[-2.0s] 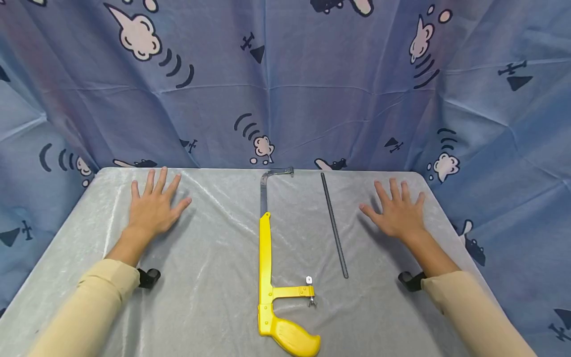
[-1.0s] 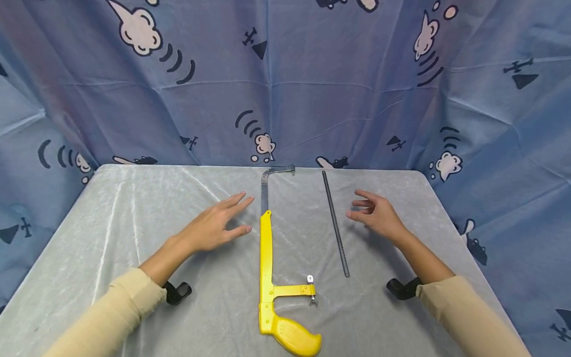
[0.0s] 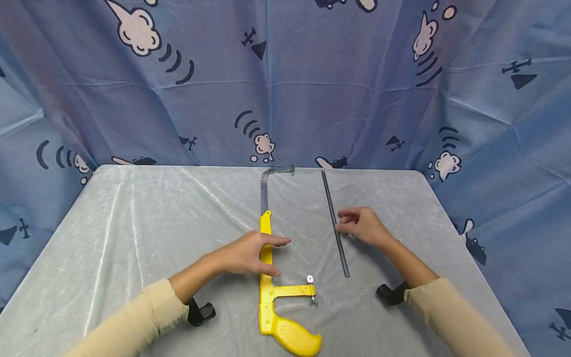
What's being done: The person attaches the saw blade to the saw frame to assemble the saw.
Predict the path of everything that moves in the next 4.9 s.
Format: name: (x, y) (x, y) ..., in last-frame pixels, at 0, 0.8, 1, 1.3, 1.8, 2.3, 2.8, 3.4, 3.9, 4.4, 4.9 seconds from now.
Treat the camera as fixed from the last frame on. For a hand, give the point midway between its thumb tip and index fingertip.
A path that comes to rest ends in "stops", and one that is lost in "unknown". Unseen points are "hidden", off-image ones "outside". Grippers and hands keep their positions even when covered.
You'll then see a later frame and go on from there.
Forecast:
left hand: (294, 257) (302, 285) (303, 287) (304, 287) (304, 290) stops

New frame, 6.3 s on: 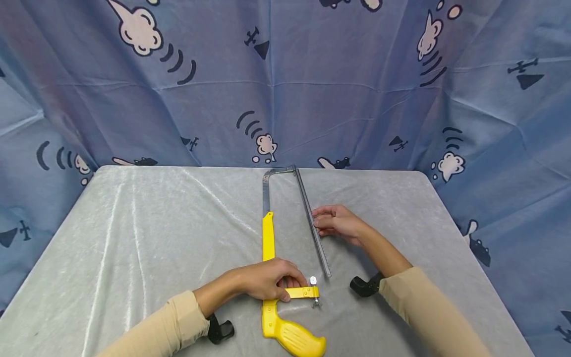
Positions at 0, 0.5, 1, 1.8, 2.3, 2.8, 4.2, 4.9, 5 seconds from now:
right hand: (322, 219) (320, 220) (320, 220) (316, 222) (314, 223) (314, 224) (315, 226) (327, 241) (328, 248)

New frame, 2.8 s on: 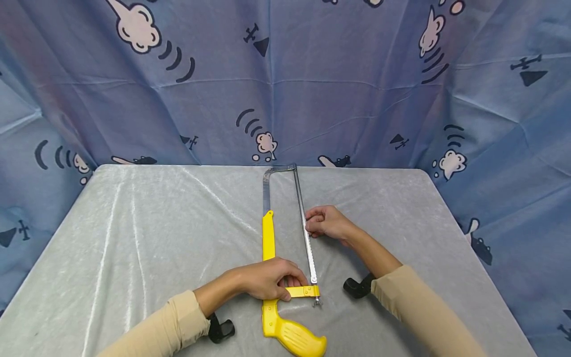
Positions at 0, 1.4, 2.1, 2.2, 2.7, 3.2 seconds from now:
right hand: (314, 223) (316, 224) (328, 240) (328, 247) (326, 276) (326, 291)

